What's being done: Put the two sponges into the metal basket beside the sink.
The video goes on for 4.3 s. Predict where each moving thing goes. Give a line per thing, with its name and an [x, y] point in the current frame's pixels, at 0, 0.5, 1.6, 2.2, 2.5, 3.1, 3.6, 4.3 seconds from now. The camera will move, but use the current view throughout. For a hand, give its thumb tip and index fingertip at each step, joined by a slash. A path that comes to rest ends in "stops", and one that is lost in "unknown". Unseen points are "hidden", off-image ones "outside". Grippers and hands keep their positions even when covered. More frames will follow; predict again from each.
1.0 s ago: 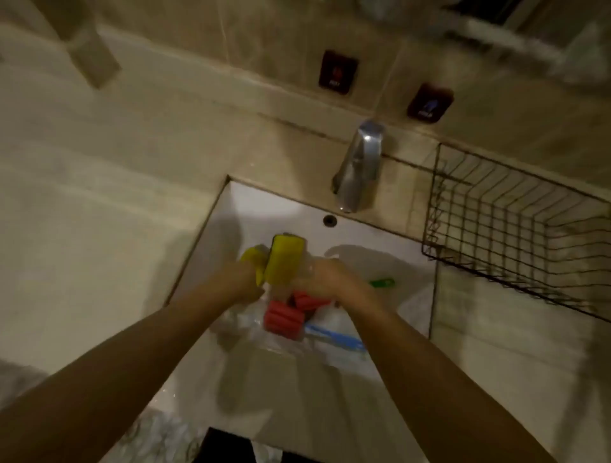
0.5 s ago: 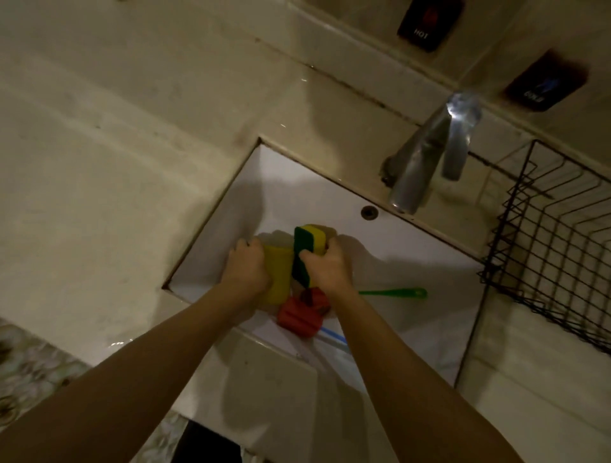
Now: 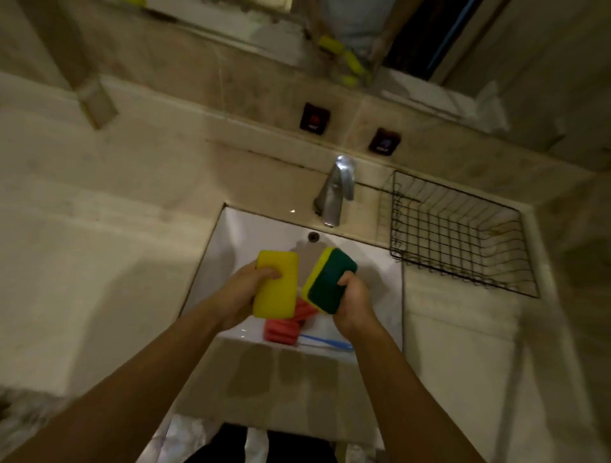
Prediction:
yellow and green sponge: [329, 280] [392, 410] [446, 330] [437, 212] [400, 208] [408, 213] stops
yellow and green sponge: [276, 284] [315, 340] [392, 295] [422, 235] [414, 232] [430, 232] [422, 202] [418, 203]
left hand: [281, 274]/[286, 263] [322, 308]/[347, 324] [396, 278]/[409, 296] [423, 224]/[418, 230] [420, 219]/[410, 229] [444, 234]/[418, 210] [412, 232]/[386, 214] [358, 261]/[357, 256]
right hand: [334, 286]/[328, 273] [401, 389]/[370, 387] [467, 334]/[429, 315] [440, 222]/[442, 205] [413, 222]/[404, 203] [431, 231]/[410, 211] [432, 216]/[422, 191] [425, 207]/[418, 200]

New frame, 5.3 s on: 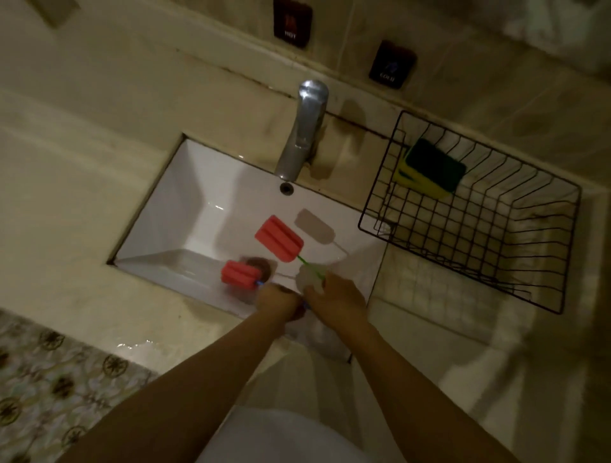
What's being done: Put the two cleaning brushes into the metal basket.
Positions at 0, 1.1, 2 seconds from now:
red sponge brush with green handle: [288, 246] [422, 209] [437, 211]
red sponge brush with blue handle: [251, 279] [344, 239] [395, 227]
left hand: [303, 303]/[302, 302] [380, 290]/[380, 296] [410, 281]/[413, 293]
right hand: [309, 282]/[317, 291] [462, 238]/[459, 244] [391, 248]/[380, 247]

